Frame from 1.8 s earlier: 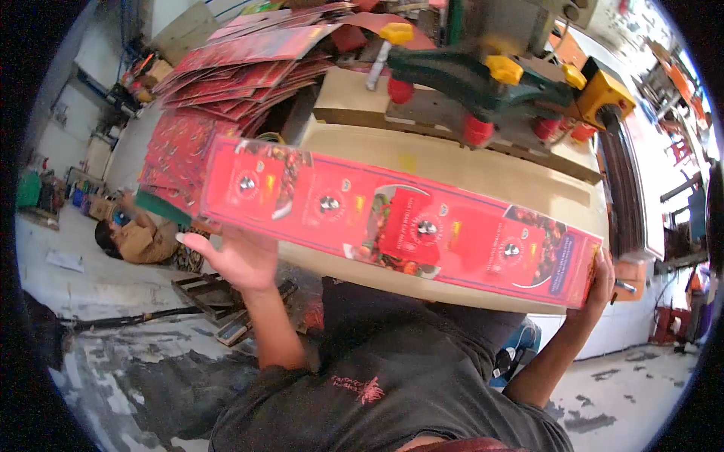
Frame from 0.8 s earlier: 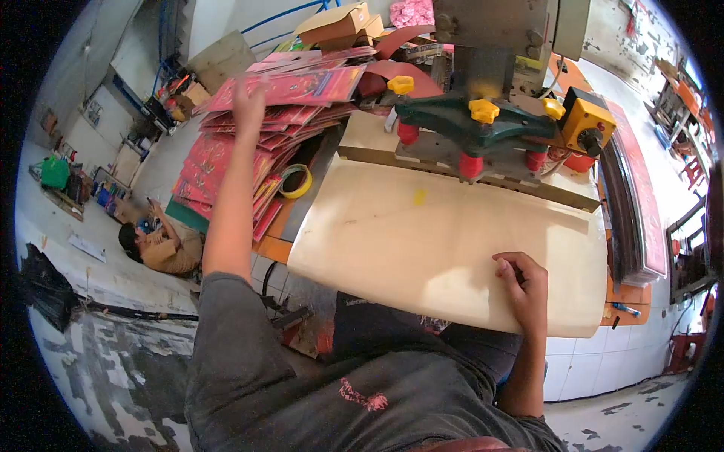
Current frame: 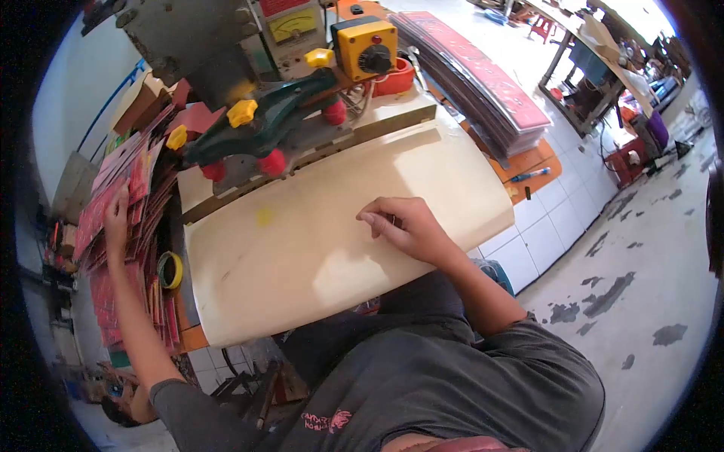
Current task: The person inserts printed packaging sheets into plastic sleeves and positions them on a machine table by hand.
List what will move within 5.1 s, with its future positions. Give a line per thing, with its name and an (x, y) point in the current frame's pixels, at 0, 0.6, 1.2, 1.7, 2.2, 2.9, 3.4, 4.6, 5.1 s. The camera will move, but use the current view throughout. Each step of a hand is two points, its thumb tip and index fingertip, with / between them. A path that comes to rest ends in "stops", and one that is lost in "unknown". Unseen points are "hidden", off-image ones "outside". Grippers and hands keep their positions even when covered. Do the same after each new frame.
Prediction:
red printed sheet in clear sleeve: (481, 66) (481, 66) (481, 66) (480, 66) (483, 68) (465, 59) (470, 57) (481, 64) (486, 62)
left hand: (122, 190)/(126, 183) (119, 194)/(118, 181) (125, 234)/(121, 215) (165, 280)/(157, 254) (179, 289)/(176, 267) (187, 295)/(188, 277) (221, 314)/(224, 303) (326, 318)/(317, 302) (339, 292)/(329, 276)
right hand: (372, 219)/(367, 218) (560, 120)/(560, 117) (551, 118)/(551, 120) (544, 115)/(548, 131) (558, 116)/(556, 128) (505, 120)/(507, 98) (519, 112)/(536, 109) (538, 98)/(542, 106) (544, 79)/(545, 87)

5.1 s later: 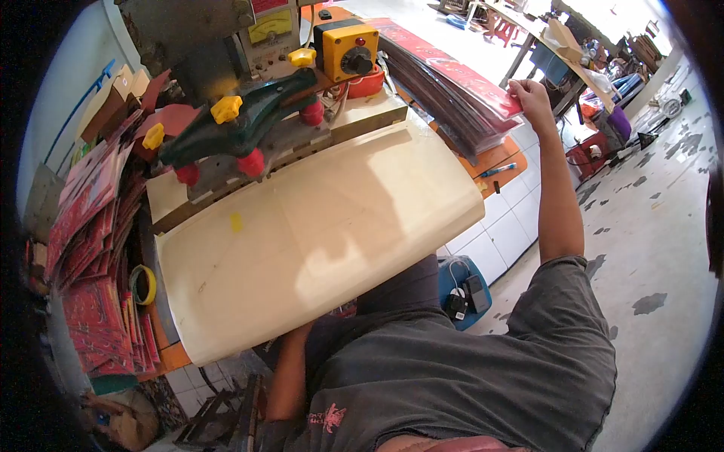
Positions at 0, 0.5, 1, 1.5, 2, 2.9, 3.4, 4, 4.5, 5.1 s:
red printed sheet in clear sleeve: (455, 66) (451, 62) (451, 49) (454, 74) (398, 127) (311, 219) (307, 237) (307, 234) (317, 237) (316, 240)
left hand: (317, 297)/(304, 282) (322, 304)/(309, 289) (338, 327)/(346, 319) (341, 324)/(355, 313) (348, 298)/(341, 267) (175, 328)/(178, 321) (178, 300)/(172, 297) (179, 305)/(171, 293) (190, 326)/(179, 312) (246, 377)/(238, 356)
right hand: (510, 81)/(511, 88) (506, 83)/(507, 83) (506, 78)/(499, 65) (492, 138)/(477, 114) (371, 247)/(375, 186) (469, 160)/(460, 150) (438, 191)/(432, 176) (441, 190)/(439, 172) (450, 177)/(451, 165) (430, 175)/(430, 164)

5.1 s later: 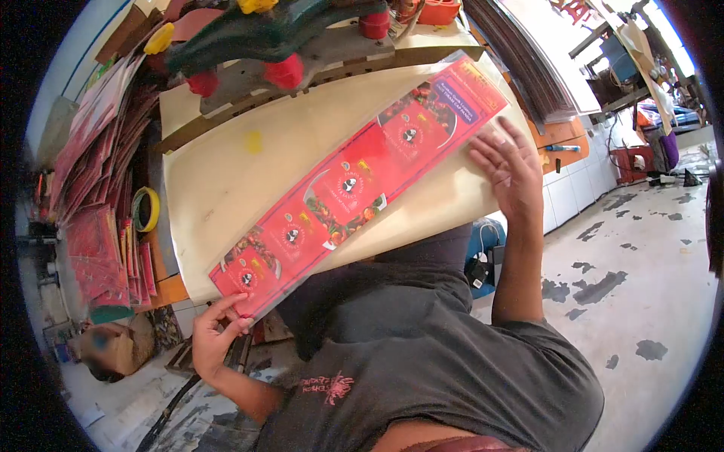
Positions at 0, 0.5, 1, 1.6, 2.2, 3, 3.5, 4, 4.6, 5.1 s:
red printed sheet in clear sleeve: (356, 179) (346, 174) (321, 213) (140, 299) (240, 217) (345, 177) (336, 170) (342, 173) (356, 216) (362, 213)
left hand: (246, 322)/(241, 297) (245, 323)/(242, 301) (289, 274)/(273, 253) (119, 326)/(109, 294) (126, 277)/(123, 259) (167, 253)/(160, 246) (161, 244)/(161, 238) (164, 236)/(166, 229) (150, 233)/(157, 234) (159, 231)/(163, 234)
right hand: (504, 133)/(501, 119) (417, 153)/(403, 158) (347, 237)/(336, 232) (363, 297)/(327, 246) (463, 155)/(441, 135) (532, 139)/(527, 130) (526, 128)/(520, 122) (522, 132)/(514, 126) (546, 130)/(525, 122) (533, 119)/(515, 128)

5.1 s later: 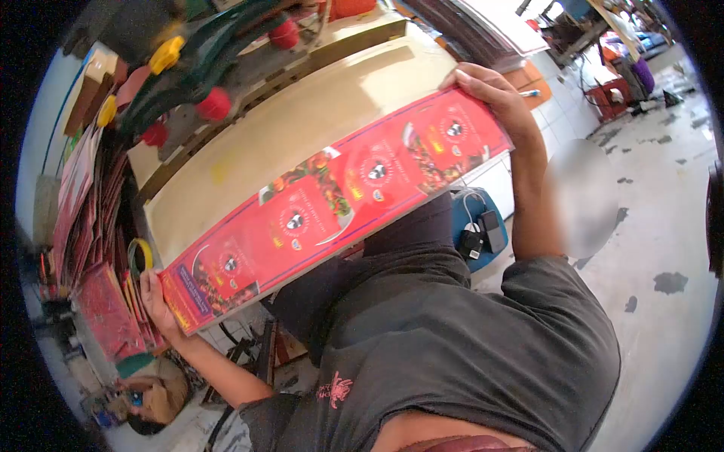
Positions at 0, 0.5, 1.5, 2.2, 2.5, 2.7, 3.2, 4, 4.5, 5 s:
red printed sheet in clear sleeve: (311, 212) (305, 192) (277, 158) (268, 133) (261, 143) (255, 142) (256, 140) (258, 139) stops
left hand: (152, 274)/(157, 276) (159, 262)/(157, 251) (167, 253)/(156, 239) (161, 224)/(159, 219) (160, 226)/(160, 225) (157, 225)/(156, 222) stops
right hand: (461, 72)/(446, 88) (450, 77)/(441, 85) (426, 84)/(423, 66) (402, 61)/(402, 58) (402, 60)/(401, 54) (396, 59)/(397, 53) (397, 61)/(402, 55) (402, 60)/(402, 53) stops

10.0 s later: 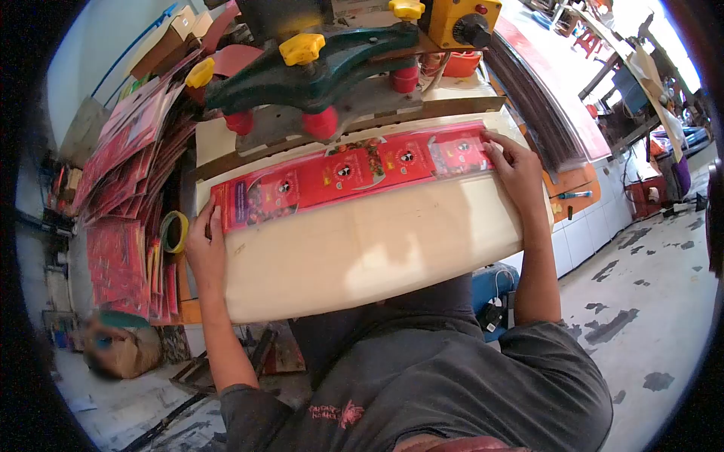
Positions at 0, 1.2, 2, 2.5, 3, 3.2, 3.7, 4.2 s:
red printed sheet in clear sleeve: (350, 171) (346, 199) (344, 272) (334, 273) (362, 310) (367, 310) (371, 306) (391, 325)
left hand: (215, 213)/(211, 200) (209, 262)/(186, 245) (188, 316)/(162, 311) (182, 319)/(160, 313) (281, 290)/(269, 273) (386, 275)/(376, 258) (385, 267)/(371, 262) (395, 335)/(382, 322)
right hand: (490, 144)/(488, 135) (514, 140)/(522, 119) (483, 181)/(478, 177) (475, 175)/(480, 192) (412, 245)/(423, 244) (397, 251)/(408, 245) (416, 279)/(405, 266) (418, 333)/(404, 322)

